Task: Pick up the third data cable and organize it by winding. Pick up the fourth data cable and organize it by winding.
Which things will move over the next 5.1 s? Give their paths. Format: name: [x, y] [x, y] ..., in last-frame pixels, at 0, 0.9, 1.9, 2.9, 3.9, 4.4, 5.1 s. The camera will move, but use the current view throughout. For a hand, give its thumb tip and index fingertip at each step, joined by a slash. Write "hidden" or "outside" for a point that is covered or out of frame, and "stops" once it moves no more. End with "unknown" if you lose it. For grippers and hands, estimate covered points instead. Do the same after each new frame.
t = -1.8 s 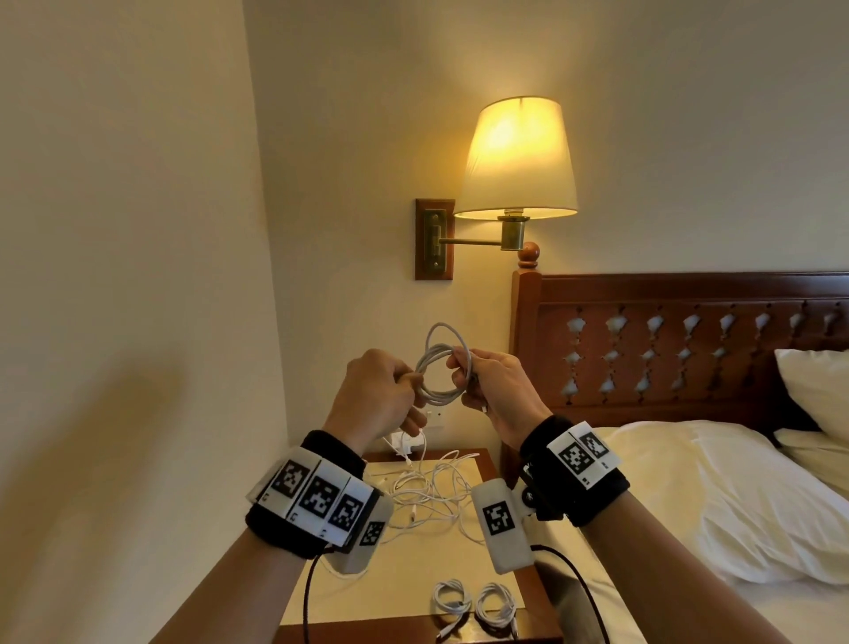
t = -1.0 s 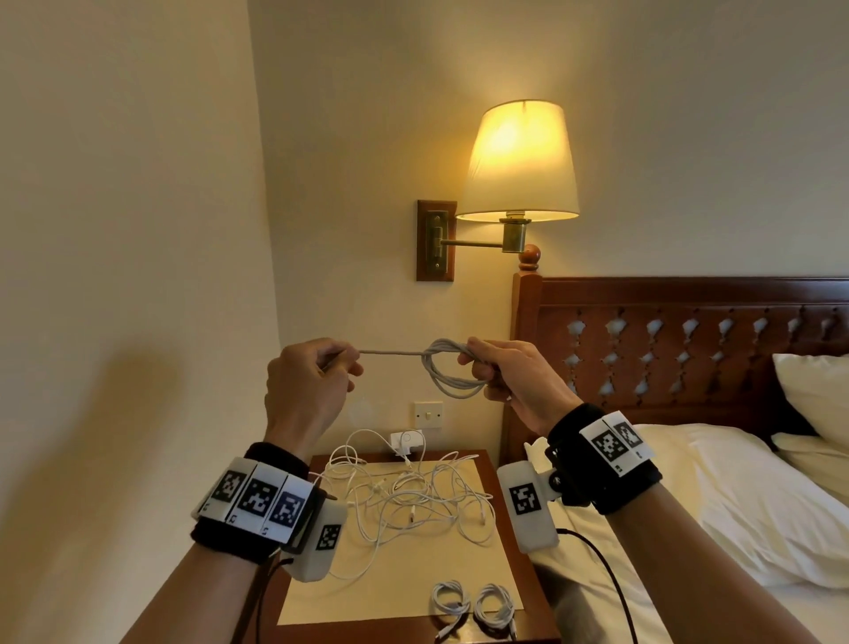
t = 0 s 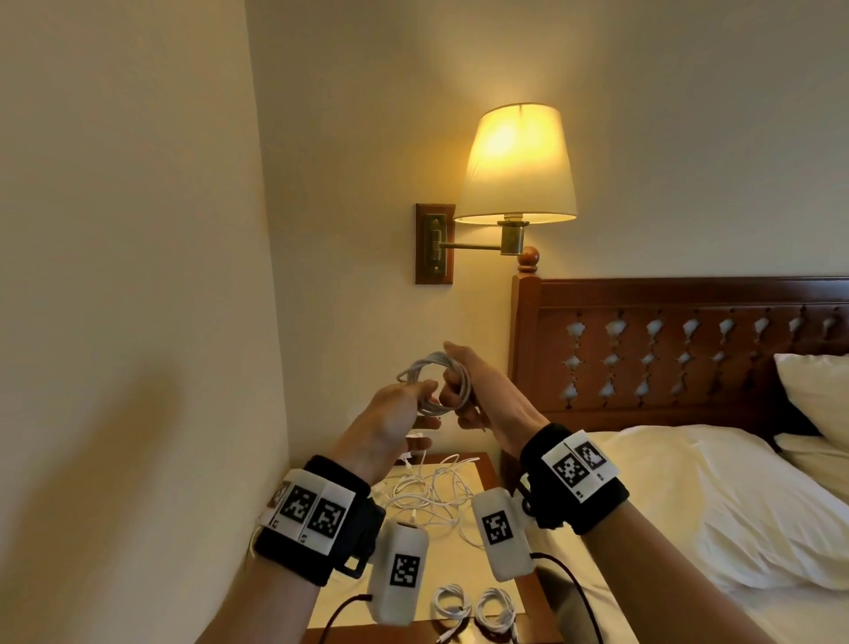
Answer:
white data cable: [436, 382] [450, 365] [444, 419] hidden [401, 611] stops
white data cable: [377, 505] [377, 505] [377, 505] [377, 505] [377, 505] [407, 444] [434, 390]
left hand: [432, 378]/[444, 395] [456, 401]/[443, 442] [429, 417]/[428, 416] unknown
right hand: [447, 347]/[446, 381] [463, 322]/[456, 353] [458, 399]/[442, 408] unknown

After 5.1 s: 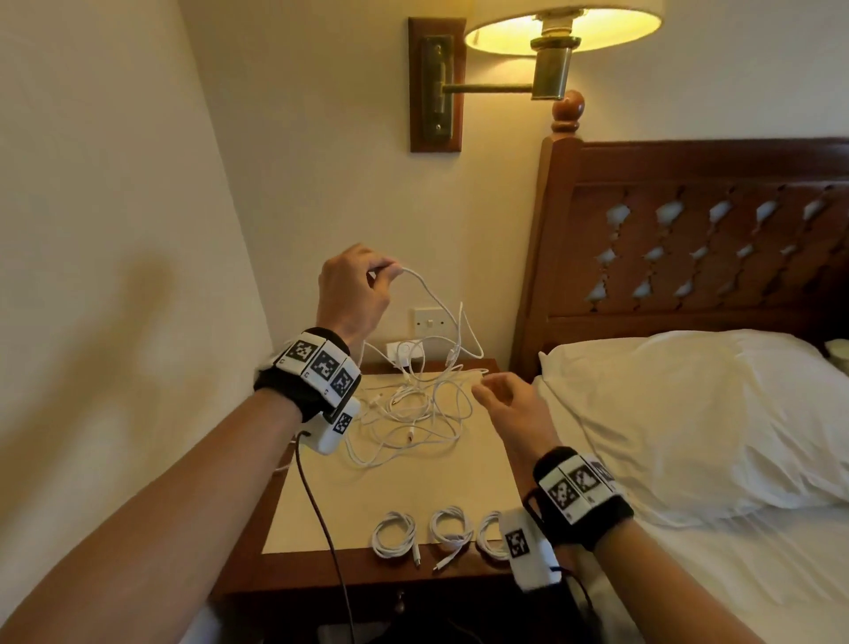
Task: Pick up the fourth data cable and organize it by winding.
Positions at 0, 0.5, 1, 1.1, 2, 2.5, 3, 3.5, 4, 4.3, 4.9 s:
white data cable: [431, 299] [388, 138] [393, 234] [382, 254] [369, 301] [317, 172] [176, 170] [261, 200] [252, 216] [363, 302] [375, 269]
left hand: [400, 265]/[396, 264] outside/[297, 7] [336, 307]/[300, 242] [375, 305]/[309, 230] [322, 239]/[307, 294] [176, 18]/[193, 123] outside [237, 132]/[259, 173] outside [320, 277]/[326, 260] [318, 241]/[326, 243]
right hand: [471, 384]/[478, 383] [451, 197]/[434, 200] [450, 185]/[419, 207] [423, 200]/[393, 231] [519, 232]/[555, 172] [446, 268]/[431, 310] [305, 321]/[298, 366] [295, 195]/[293, 264] [484, 325]/[495, 369] [426, 283]/[428, 329] [434, 271]/[429, 327]

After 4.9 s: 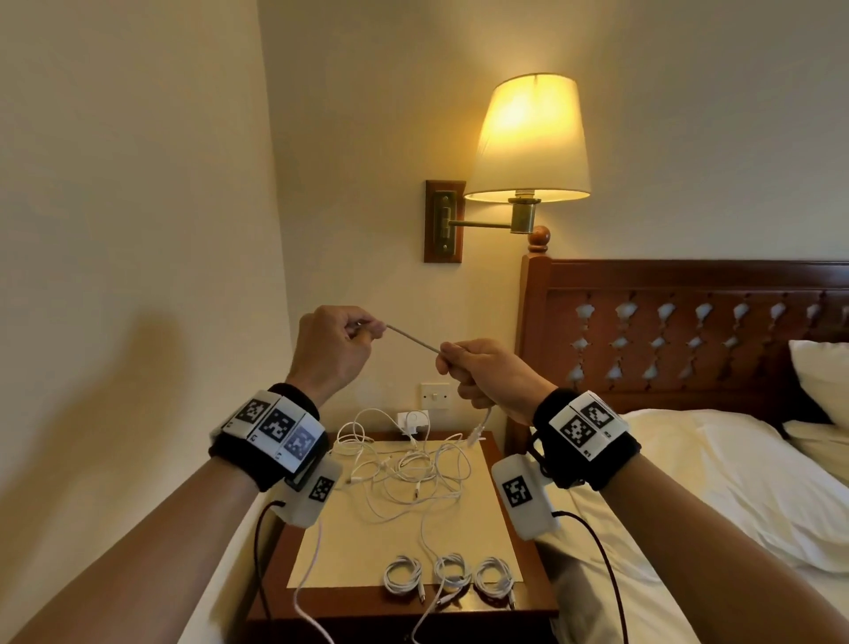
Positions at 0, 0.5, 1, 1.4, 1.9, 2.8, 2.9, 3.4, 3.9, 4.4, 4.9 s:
white data cable: [411, 339] [415, 336] [427, 328] [450, 337] [454, 332] [450, 313] [475, 307] [457, 345] [434, 359] [481, 317] [453, 365]
left hand: [379, 322]/[382, 324] [374, 328]/[378, 332] [382, 400]/[386, 425] [431, 431]/[415, 468] [440, 281]/[432, 313] [404, 359]/[406, 390] [410, 402]/[411, 434] [452, 362]/[430, 390] [424, 306]/[416, 338] [411, 419]/[410, 455] [444, 335]/[429, 359]
right hand: [445, 340]/[442, 371] [469, 349]/[457, 371] [499, 306]/[488, 301] [491, 312]/[470, 323] [466, 314]/[440, 329] [487, 275]/[473, 277] [501, 270]/[487, 269] [451, 308]/[430, 326] [447, 320]/[419, 340] [503, 280]/[489, 280] [444, 320]/[423, 349]

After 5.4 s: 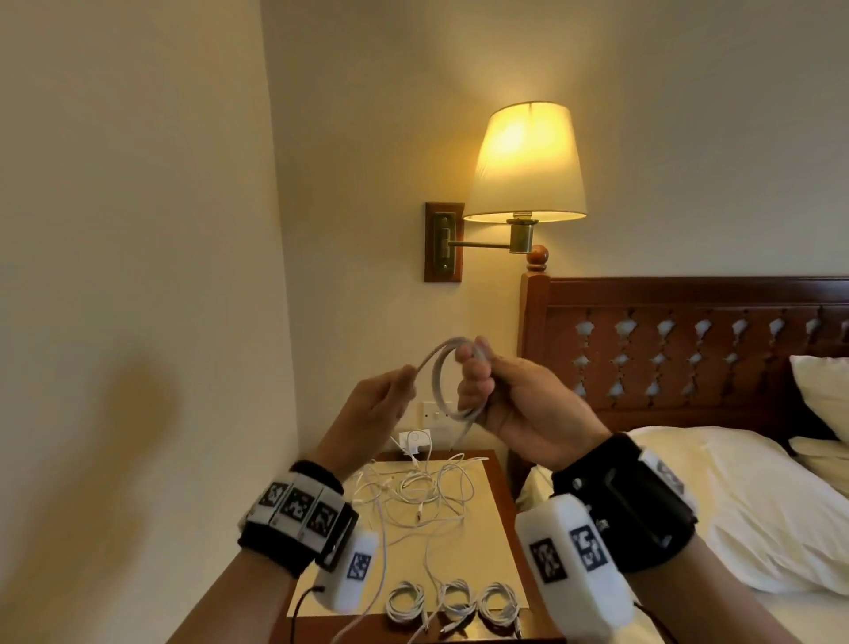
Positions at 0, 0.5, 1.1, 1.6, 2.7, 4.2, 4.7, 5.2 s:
white data cable: [455, 378] [466, 380] [443, 403] [497, 347] [447, 411] [432, 399] [424, 394] [441, 400]
left hand: [411, 382]/[405, 417] [473, 440]/[456, 469] [434, 347]/[425, 376] [436, 472]/[419, 510] [434, 370]/[438, 407] [419, 352]/[416, 393] [405, 345]/[408, 382] [421, 355]/[426, 396]
right hand: [487, 331]/[470, 345] [468, 342]/[454, 365] [458, 362]/[430, 383] [517, 314]/[501, 323] [455, 361]/[446, 387] [446, 383]/[458, 380] [459, 412]/[454, 377] [462, 383]/[442, 406]

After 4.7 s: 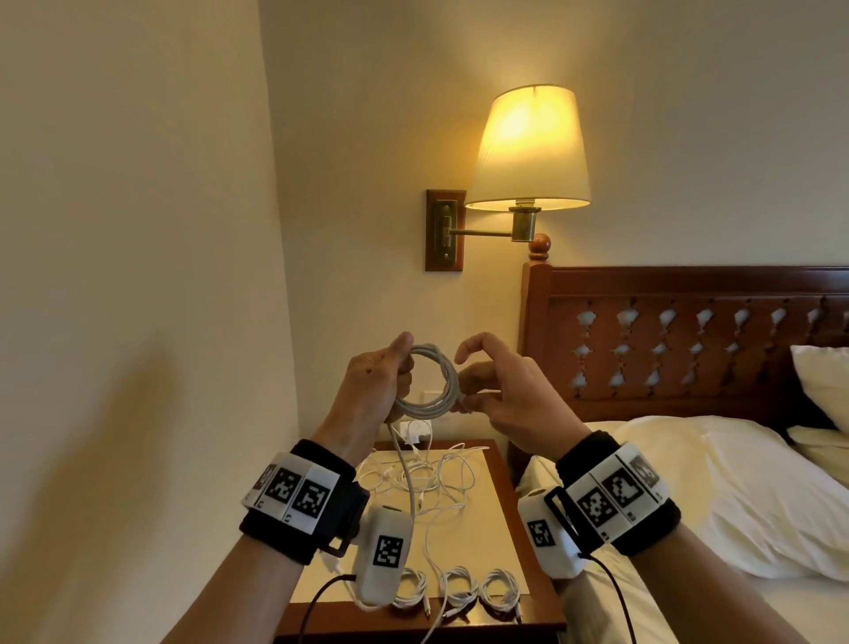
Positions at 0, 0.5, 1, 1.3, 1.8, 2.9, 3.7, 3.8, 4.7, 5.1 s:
white data cable: [427, 382] [445, 389] [456, 394] [487, 376] [457, 403] [450, 375] [445, 359] [448, 358] [449, 362] [447, 384]
left hand: [408, 333]/[411, 371] [425, 343]/[429, 384] [400, 389]/[405, 408] [376, 416]/[370, 437] [454, 381]/[441, 392] [398, 371]/[408, 368] [441, 389]/[441, 377] [437, 392]/[433, 378] [429, 374]/[433, 399] [439, 331]/[442, 371]
right hand: [463, 401]/[457, 366] [466, 372]/[446, 395] [486, 362]/[471, 382] [520, 347]/[508, 358] [463, 368]/[447, 393] [481, 341]/[469, 363] [473, 330]/[457, 350] [479, 327]/[464, 348] [468, 314]/[455, 343] [453, 319]/[444, 354]

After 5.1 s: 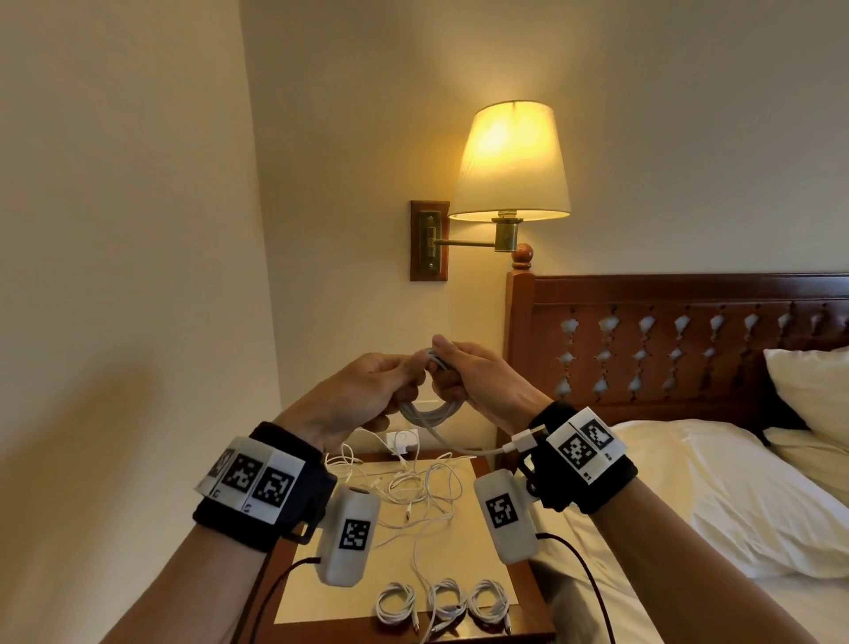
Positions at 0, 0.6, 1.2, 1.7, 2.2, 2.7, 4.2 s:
white data cable: [431, 396] [418, 351] [430, 356] [430, 374] [440, 377] [425, 385] [416, 467]
left hand: [422, 344]/[426, 383] [386, 320]/[400, 355] [395, 325]/[414, 361] [402, 349]/[423, 377] [410, 347]/[426, 385] [399, 361]/[416, 396] [396, 473]/[402, 476]
right hand: [437, 331]/[428, 366] [448, 403]/[438, 388] [462, 384]/[449, 384] [460, 375]/[448, 354] [432, 358]/[436, 350] [462, 344]/[460, 342] [459, 475]/[464, 463]

